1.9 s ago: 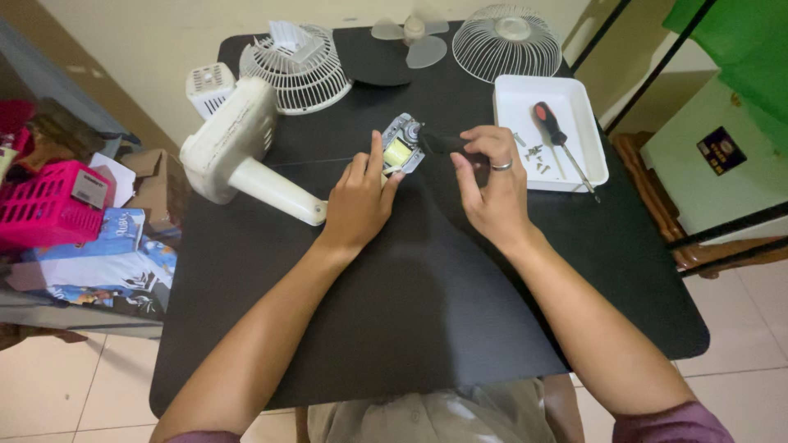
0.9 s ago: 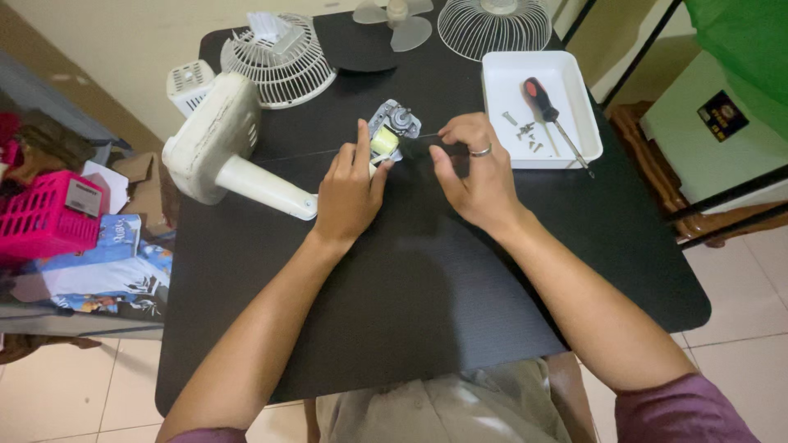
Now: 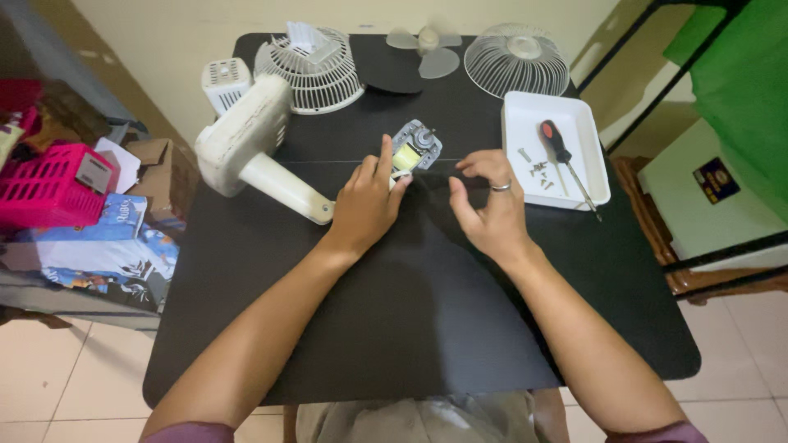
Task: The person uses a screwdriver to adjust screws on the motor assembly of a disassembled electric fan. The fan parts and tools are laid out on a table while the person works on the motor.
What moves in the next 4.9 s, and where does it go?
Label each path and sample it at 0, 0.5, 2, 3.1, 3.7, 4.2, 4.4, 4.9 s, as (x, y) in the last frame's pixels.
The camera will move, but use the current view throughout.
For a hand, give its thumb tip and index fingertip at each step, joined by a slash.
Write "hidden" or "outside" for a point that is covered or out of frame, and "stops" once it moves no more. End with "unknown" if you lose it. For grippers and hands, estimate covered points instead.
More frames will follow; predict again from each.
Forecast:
black cleaning brush: (453, 183) (461, 172) (446, 163) (453, 176) (461, 181) (462, 171) (453, 172) (447, 173)
left hand: (408, 181)/(385, 137) (409, 182)/(386, 138) (412, 189)/(396, 140) (412, 194)/(405, 151) (411, 199)/(406, 159) (408, 183)/(393, 151) (406, 180)/(390, 151) (405, 179)/(388, 146)

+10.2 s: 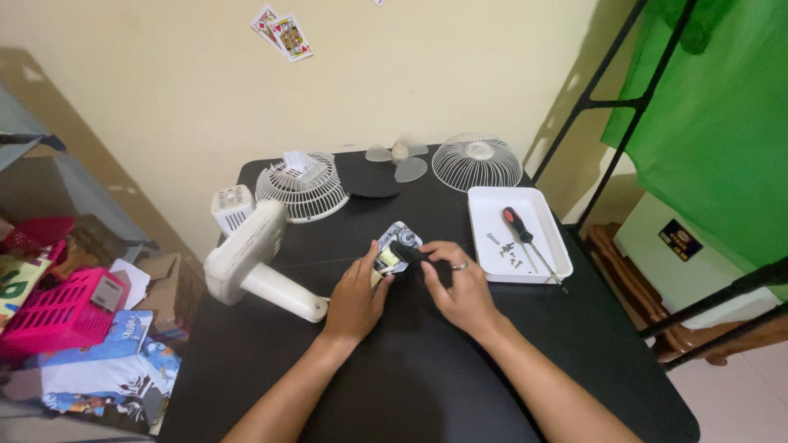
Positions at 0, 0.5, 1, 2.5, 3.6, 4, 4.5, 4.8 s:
black cleaning brush: (422, 260) (421, 260) (421, 261) (411, 268) (411, 274) (427, 260) stops

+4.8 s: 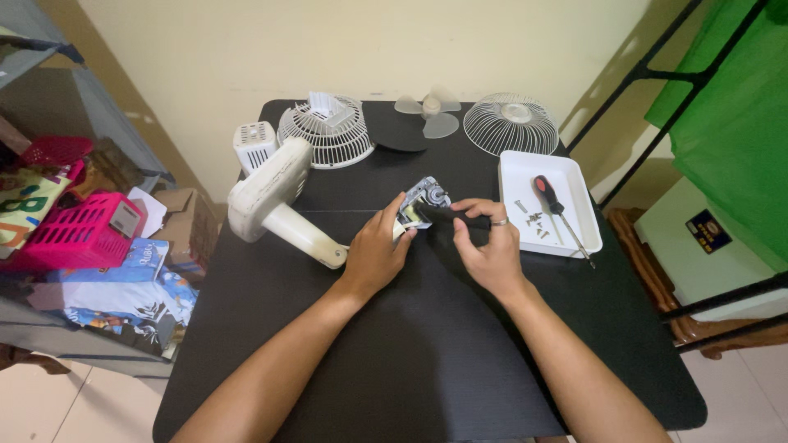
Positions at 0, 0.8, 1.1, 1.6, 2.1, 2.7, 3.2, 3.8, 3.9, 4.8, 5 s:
right hand: (457, 221)/(474, 212) (459, 217)/(475, 210) (455, 221)/(469, 210) (464, 221)/(477, 212) (458, 216)/(475, 208) (457, 218)/(471, 209) (449, 227)/(462, 220) (446, 230)/(460, 221) (451, 226)/(463, 218) (463, 219)/(477, 212) (465, 218)/(481, 212)

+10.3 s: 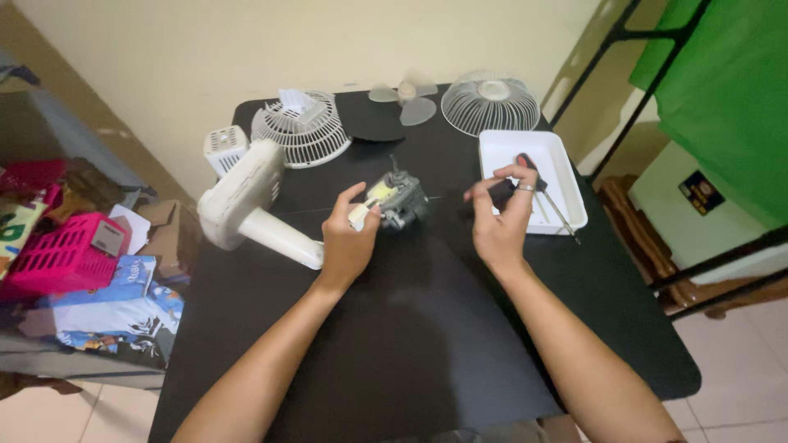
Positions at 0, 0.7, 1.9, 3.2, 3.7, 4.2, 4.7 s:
metal fan motor with yellow coil: (398, 199) (411, 225) (411, 235) (405, 225) stops
black cleaning brush: (488, 197) (450, 221) (464, 193) (462, 204) (452, 201) (462, 190) (454, 191)
left hand: (376, 208)/(364, 185) (383, 227)/(383, 231) (398, 240)/(395, 211) (389, 231)/(387, 204) stops
right hand: (480, 185)/(498, 175) (428, 237)/(426, 201) (458, 198)/(461, 180) (462, 214)/(464, 202) (449, 212)/(449, 197) (459, 196)/(468, 178) (453, 200)/(469, 172)

